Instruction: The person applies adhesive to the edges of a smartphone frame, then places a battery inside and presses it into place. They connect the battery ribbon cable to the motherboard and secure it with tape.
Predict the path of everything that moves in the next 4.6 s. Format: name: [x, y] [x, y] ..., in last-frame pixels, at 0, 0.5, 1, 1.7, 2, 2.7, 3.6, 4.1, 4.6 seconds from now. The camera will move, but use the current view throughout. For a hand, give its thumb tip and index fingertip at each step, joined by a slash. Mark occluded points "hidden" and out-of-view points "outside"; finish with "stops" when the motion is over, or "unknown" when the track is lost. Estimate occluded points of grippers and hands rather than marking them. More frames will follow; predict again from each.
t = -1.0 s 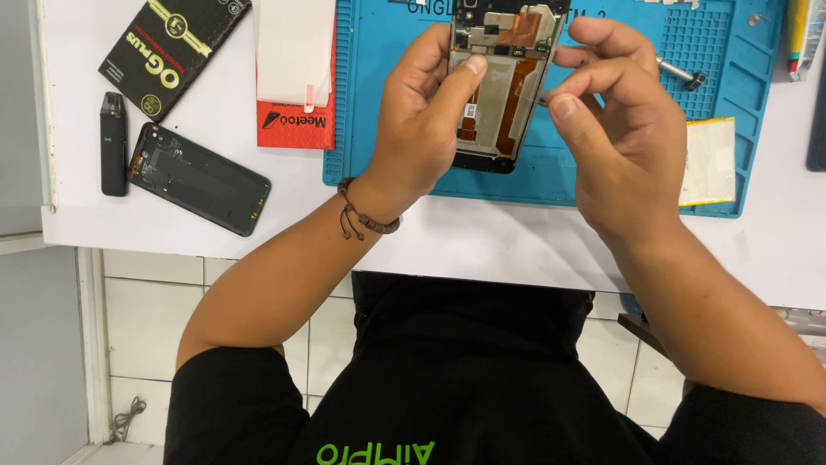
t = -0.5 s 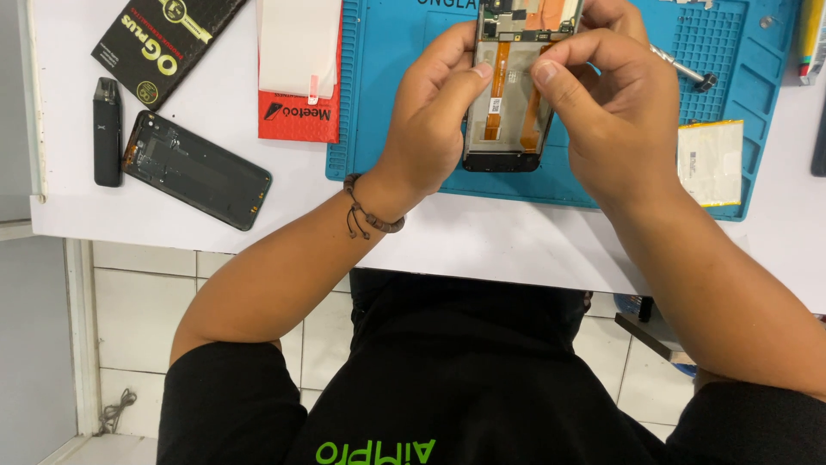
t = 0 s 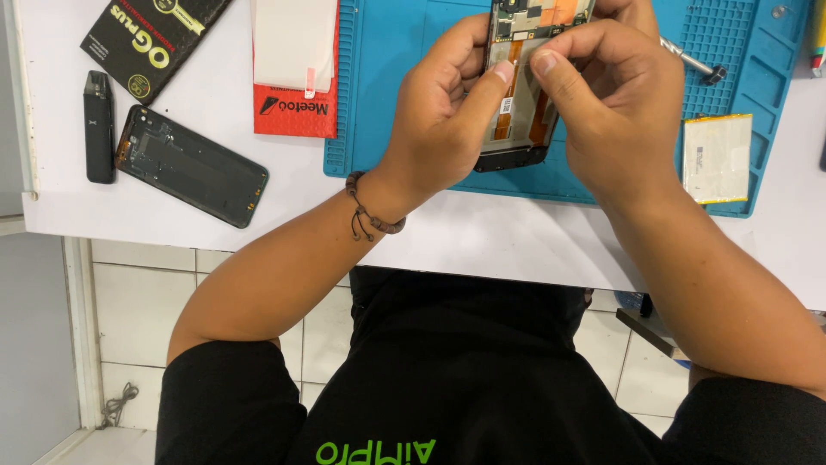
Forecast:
left hand: [507, 65]/[526, 27] [510, 64]/[526, 35] [511, 60]/[528, 41] [508, 59]/[524, 56] [507, 61]/[524, 56] [505, 69]/[520, 67] [495, 55]/[517, 11] [509, 81]/outside [509, 85]/outside
right hand: [541, 52]/[543, 60] [542, 52]/[544, 59] [542, 53]/[546, 63] [545, 53]/[552, 70] [546, 53]/[553, 74] [542, 54]/[561, 74] [501, 125]/[536, 22] [512, 145]/[531, 50] [516, 145]/[526, 60]

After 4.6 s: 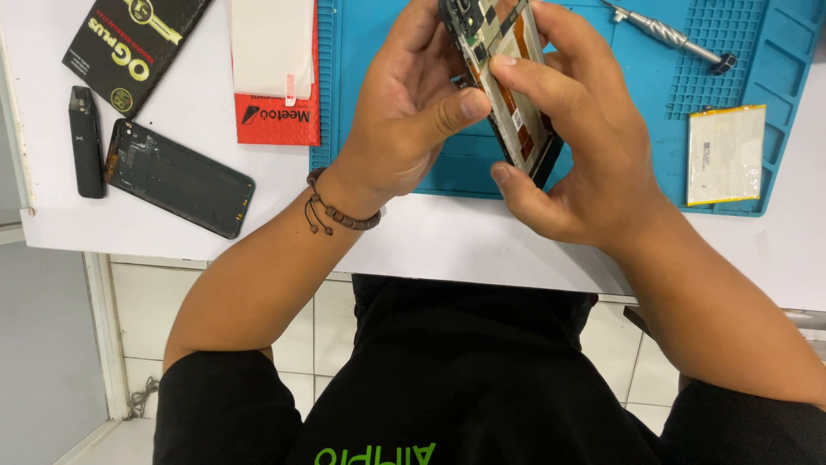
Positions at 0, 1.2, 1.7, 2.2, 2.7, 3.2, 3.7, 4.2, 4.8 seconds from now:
opened smartphone frame: [506, 80] [506, 81] [505, 59] [508, 73] [494, 106] [502, 110] [518, 107] [613, 37] [547, 138]
left hand: [481, 96]/[483, 2] [478, 137]/outside [479, 114]/outside [457, 55]/[423, 15] [473, 84]/[469, 67] [479, 90]/[469, 76] [471, 79]/[463, 69] [443, 96]/[430, 79] [414, 120]/[411, 122]
right hand: [496, 156]/[500, 67] [495, 173]/[545, 22] [537, 147]/[513, 68] [563, 100]/[546, 65] [539, 125]/[523, 93] [542, 121]/[526, 95] [545, 125]/[539, 95] [660, 22]/[666, 47] [584, 150]/[570, 137]

